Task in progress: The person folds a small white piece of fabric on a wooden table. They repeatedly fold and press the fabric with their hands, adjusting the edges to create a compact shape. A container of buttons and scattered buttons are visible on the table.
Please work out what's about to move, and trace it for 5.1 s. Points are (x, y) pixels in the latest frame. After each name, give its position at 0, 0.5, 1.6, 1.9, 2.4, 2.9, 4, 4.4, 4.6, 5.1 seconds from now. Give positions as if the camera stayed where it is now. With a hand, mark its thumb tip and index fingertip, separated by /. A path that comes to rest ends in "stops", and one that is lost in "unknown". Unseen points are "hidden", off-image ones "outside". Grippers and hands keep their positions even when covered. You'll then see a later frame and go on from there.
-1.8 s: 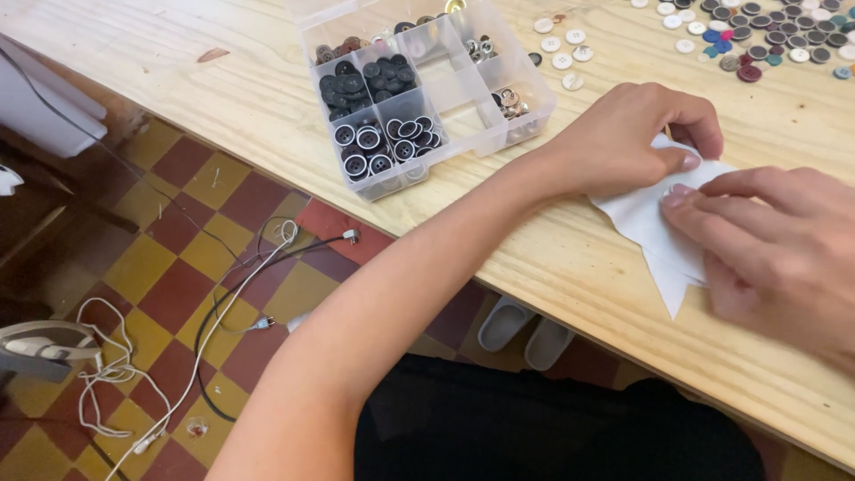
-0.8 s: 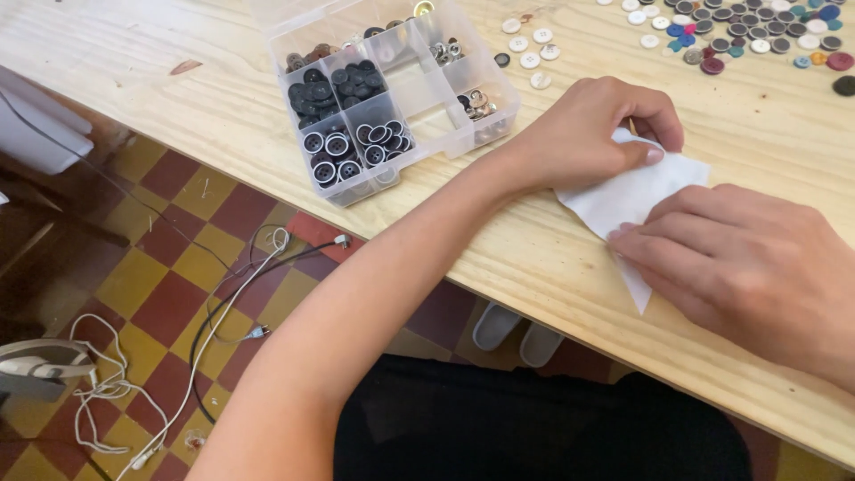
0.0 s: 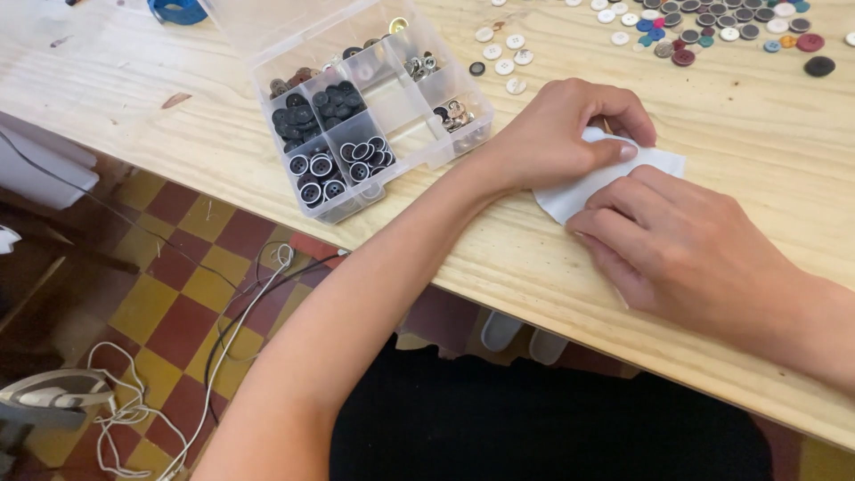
white piece of fabric: (604, 187) (604, 216) (601, 217) (612, 217) (606, 209) (618, 219) stops
small pale button: hidden hidden (601, 199) (629, 196) (614, 224) hidden hidden hidden hidden (630, 196)
left hand: (629, 150)/(649, 147) (610, 151)/(647, 153) (625, 145)/(651, 152) stops
right hand: (588, 231)/(590, 231) (606, 210)/(594, 191) (621, 255)/(605, 206) (649, 243)/(626, 200) (641, 256)/(617, 221) (657, 220)/(620, 193) (641, 209)/(604, 194) (674, 176)/(624, 188) (653, 185)/(619, 188) (657, 175)/(628, 190)

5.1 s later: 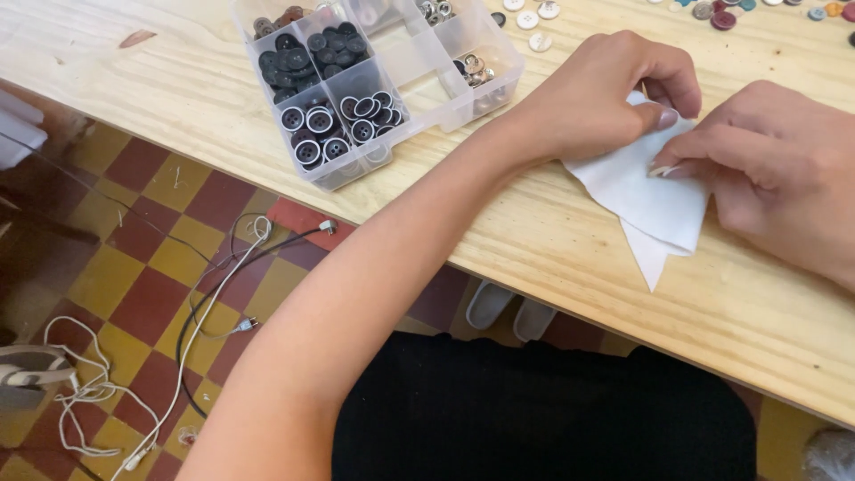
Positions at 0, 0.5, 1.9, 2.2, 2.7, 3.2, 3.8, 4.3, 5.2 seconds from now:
right hand: (689, 149)/(658, 164) (707, 165)/(656, 164) (692, 144)/(675, 151) (663, 175)/(649, 168) (687, 147)/(661, 152) (694, 160)/(660, 155) (709, 154)/(654, 157) (697, 176)/(656, 172) (680, 183)/(649, 169)

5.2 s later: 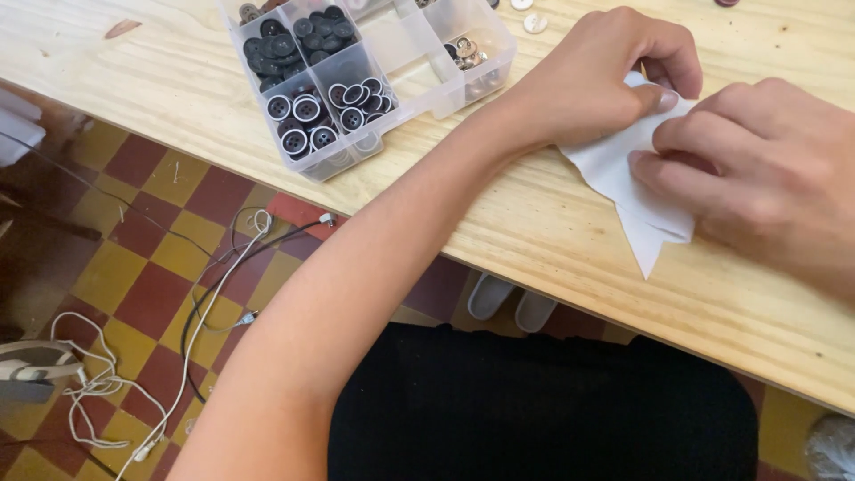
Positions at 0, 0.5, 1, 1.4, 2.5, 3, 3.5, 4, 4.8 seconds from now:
right hand: (678, 167)/(646, 153) (680, 166)/(648, 154) (663, 177)/(640, 165) (664, 150)/(634, 147) (674, 146)/(646, 138) (693, 153)/(639, 163) (673, 135)/(642, 156) (672, 176)/(640, 155) (678, 150)/(660, 149)

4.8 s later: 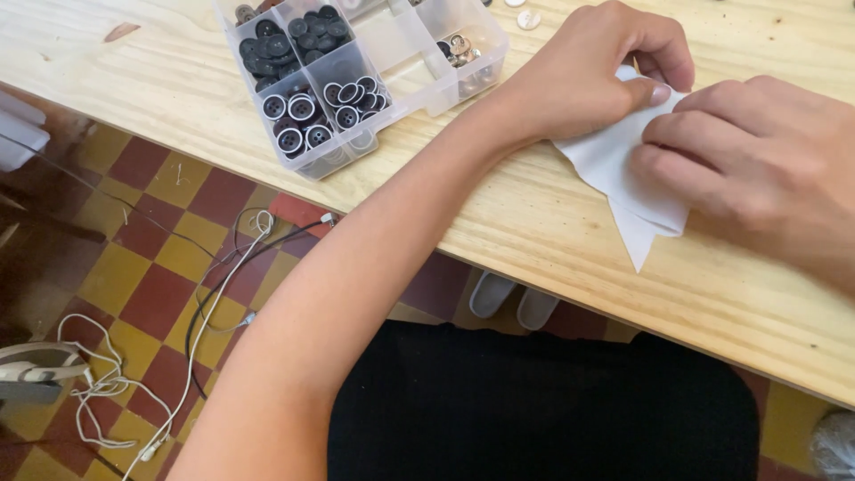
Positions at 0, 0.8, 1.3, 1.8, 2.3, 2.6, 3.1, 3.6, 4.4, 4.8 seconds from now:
left hand: (658, 92)/(682, 93) (658, 92)/(682, 95) (655, 92)/(682, 95) (655, 92)/(681, 95) (642, 93)/(683, 96) (648, 95)/(685, 97) (660, 92)/(683, 93) (650, 93)/(686, 94) (643, 92)/(680, 96) (636, 92)/(682, 96)
right hand: (672, 144)/(654, 144) (669, 156)/(648, 142) (685, 145)/(638, 141) (646, 155)/(630, 161) (646, 143)/(641, 146) (669, 128)/(648, 148) (670, 166)/(644, 164) (654, 134)/(637, 150) (666, 114)/(646, 122) (638, 128)/(635, 135)

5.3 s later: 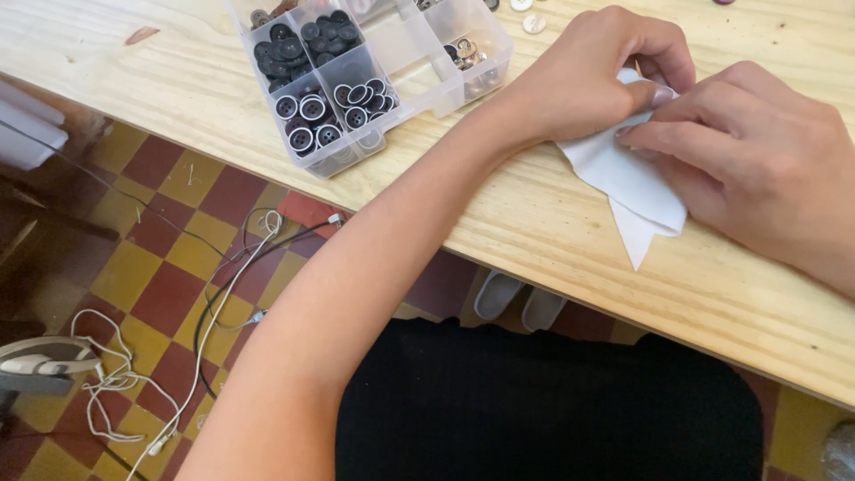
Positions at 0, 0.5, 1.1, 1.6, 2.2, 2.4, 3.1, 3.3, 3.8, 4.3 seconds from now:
right hand: (641, 137)/(631, 135) (684, 146)/(633, 132) (676, 125)/(634, 123) (654, 136)/(633, 133) (654, 132)/(632, 131) (650, 131)/(638, 136) (667, 123)/(646, 129) (654, 134)/(650, 132) (651, 130)/(647, 126) (700, 146)/(642, 124)

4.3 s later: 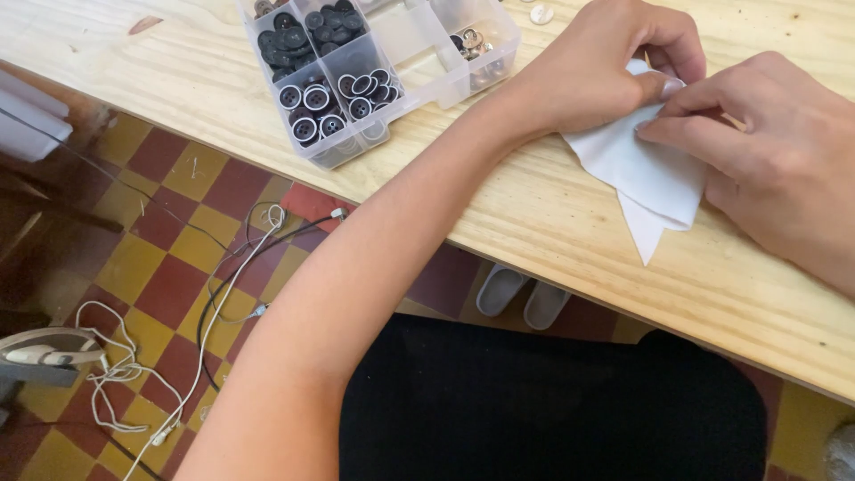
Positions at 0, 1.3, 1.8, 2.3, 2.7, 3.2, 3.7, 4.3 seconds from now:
small pale button: hidden hidden (655, 132) hidden hidden hidden (657, 143) (670, 143)
left hand: (655, 88)/(696, 90) (667, 87)/(691, 86) (652, 92)/(697, 90) (655, 87)/(696, 90) (659, 91)/(697, 91) (667, 88)/(697, 87) (661, 92)/(696, 92) (679, 94)/(705, 90)
right hand: (710, 140)/(651, 117) (676, 145)/(642, 146) (674, 118)/(657, 124) (666, 143)/(630, 149) (689, 123)/(656, 138) (698, 132)/(643, 144) (663, 134)/(666, 127) (702, 131)/(688, 132)

